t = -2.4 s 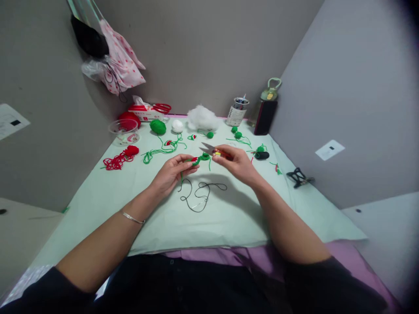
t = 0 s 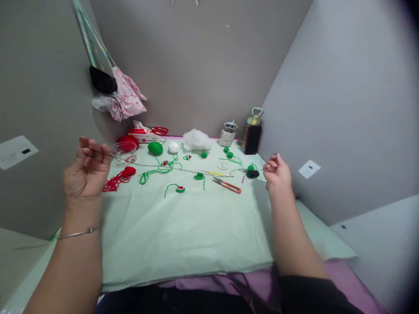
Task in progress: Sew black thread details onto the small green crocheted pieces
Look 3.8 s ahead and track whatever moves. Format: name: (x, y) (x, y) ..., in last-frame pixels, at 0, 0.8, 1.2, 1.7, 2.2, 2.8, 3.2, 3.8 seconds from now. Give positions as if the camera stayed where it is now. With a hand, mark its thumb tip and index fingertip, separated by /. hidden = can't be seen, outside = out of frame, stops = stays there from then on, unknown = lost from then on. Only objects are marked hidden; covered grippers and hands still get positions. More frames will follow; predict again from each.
crocheted watermelon slice: (164, 163) (164, 163) (165, 161) (183, 165) (189, 179) (191, 181) stops
needle with black thread: (187, 170) (184, 201) (184, 202) (183, 204) (182, 210) stops
left hand: (88, 147)/(87, 138) (165, 165)/(165, 163) (165, 161)/(166, 160) (182, 164)/(180, 163) (192, 176)/(189, 177) (194, 178)/(191, 180) (193, 178)/(191, 181) (195, 183)/(194, 184)
right hand: (274, 149)/(276, 155) (229, 158)/(232, 163) (226, 160)/(230, 165) (217, 164)/(215, 166) (203, 182)/(201, 184) (206, 185)/(203, 188) (205, 185)/(203, 188) (205, 188)/(202, 192)

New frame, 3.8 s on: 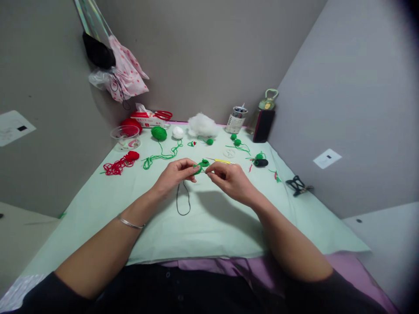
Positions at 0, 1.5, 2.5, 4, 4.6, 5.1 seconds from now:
crocheted watermelon slice: (198, 168) (199, 167) (199, 166) (204, 183) (200, 176) (200, 177)
left hand: (200, 169)/(199, 170) (200, 166)/(203, 168) (200, 165)/(202, 166) (207, 182)/(205, 184) (201, 173)/(200, 178) (202, 175)/(201, 179)
right hand: (210, 174)/(207, 178) (209, 168)/(207, 170) (210, 170)/(204, 169) (254, 137)/(256, 146) (206, 174)/(203, 184) (222, 153)/(217, 157)

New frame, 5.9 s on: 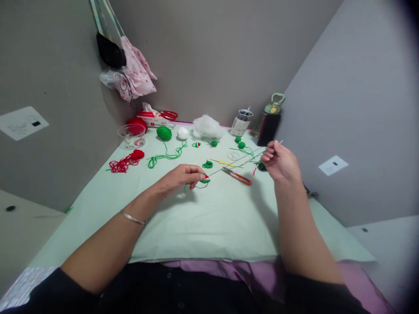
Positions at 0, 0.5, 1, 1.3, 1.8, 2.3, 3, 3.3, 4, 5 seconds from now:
crocheted watermelon slice: (206, 179) (205, 179) (205, 179) (206, 180) (206, 181) (205, 175) (202, 169) (202, 168) (202, 171) (211, 177)
needle with black thread: (234, 164) (214, 182) (210, 182) (221, 173) (222, 173) (220, 180) (212, 182) (212, 182) (211, 181) (217, 189)
left hand: (206, 177)/(204, 181) (206, 178)/(204, 182) (207, 177)/(205, 182) (207, 178)/(204, 183) (207, 179)/(205, 184) (206, 176)/(204, 177) (203, 171)/(200, 171) (202, 170)/(199, 171) (201, 175)/(202, 174) (210, 177)/(213, 175)
right hand: (272, 137)/(271, 146) (240, 156)/(236, 162) (218, 175)/(219, 186) (232, 156)/(237, 168) (236, 154)/(239, 165) (232, 156)/(227, 160) (211, 175)/(211, 179) (212, 176)/(212, 180) (212, 176)/(211, 181) (217, 170)/(216, 172)

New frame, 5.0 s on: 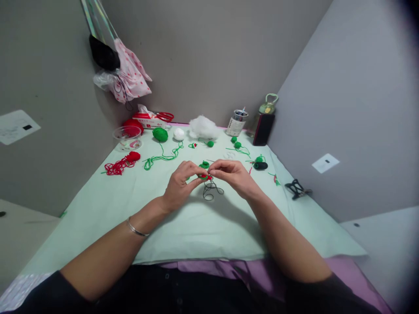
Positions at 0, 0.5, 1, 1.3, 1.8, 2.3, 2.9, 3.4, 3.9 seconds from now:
crocheted watermelon slice: (206, 177) (195, 163) (200, 167) (196, 164) (200, 167) (198, 166) (202, 171) (204, 172) (197, 166)
needle with black thread: (211, 189) (238, 159) (202, 180) (216, 173) (213, 178) (211, 185) stops
left hand: (205, 178)/(208, 175) (197, 164)/(194, 168) (201, 167)/(197, 171) (198, 165)/(193, 169) (202, 169)/(198, 171) (199, 168)/(195, 170) (205, 172)/(201, 175) (202, 172)/(204, 171) (198, 166)/(196, 167)
right hand: (211, 170)/(210, 172) (294, 138)/(300, 150) (209, 165)/(204, 171) (228, 160)/(226, 167) (223, 157)/(215, 161) (211, 173)/(211, 183) (209, 169)/(204, 173) (210, 168)/(213, 179) (213, 166)/(214, 169)

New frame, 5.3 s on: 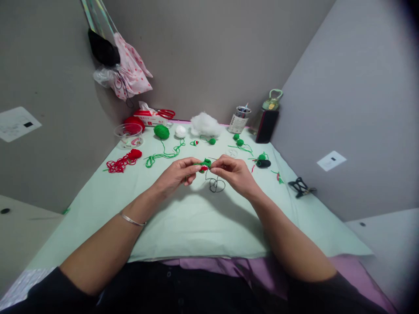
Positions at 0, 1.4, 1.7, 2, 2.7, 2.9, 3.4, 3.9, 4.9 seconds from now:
crocheted watermelon slice: (203, 167) (189, 158) (198, 163) (198, 163) (195, 162) (199, 164) (202, 167) (201, 168) (205, 163)
needle with black thread: (216, 184) (234, 165) (202, 177) (200, 174) (240, 204) (209, 195) stops
left hand: (203, 166)/(204, 168) (191, 158)/(185, 158) (200, 164)/(194, 165) (200, 165)/(194, 166) (196, 163)/(193, 162) (199, 164)/(194, 163) (203, 167)/(197, 167) (204, 170)/(199, 170) (205, 165)/(204, 167)
right hand: (210, 169)/(212, 171) (295, 134)/(296, 135) (204, 169)/(205, 167) (210, 173)/(210, 175) (254, 172)/(240, 169) (222, 165)/(217, 161) (214, 170)/(212, 174) (214, 173)/(212, 177) (207, 166)/(207, 168)

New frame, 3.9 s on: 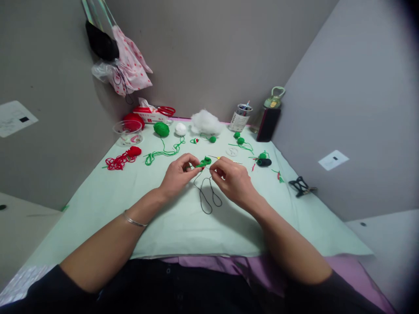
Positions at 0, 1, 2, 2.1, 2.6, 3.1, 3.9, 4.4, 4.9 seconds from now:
crocheted watermelon slice: (202, 166) (206, 161) (197, 160) (191, 157) (194, 156) (190, 156) (206, 165) stops
needle with black thread: (209, 194) (211, 194) (203, 186) (200, 179) (217, 173) (225, 168) (221, 217) stops
left hand: (204, 168)/(199, 168) (206, 163)/(205, 165) (198, 163)/(194, 164) (192, 159)/(188, 160) (195, 158)/(189, 161) (191, 158)/(186, 160) (205, 167)/(203, 168) (204, 167)/(205, 167) (204, 166)/(206, 166)
right hand: (215, 171)/(213, 175) (207, 164)/(208, 166) (239, 147)/(235, 149) (281, 135)/(277, 138) (228, 150)/(226, 148) (251, 164)/(248, 168) (219, 161)/(214, 166) stops

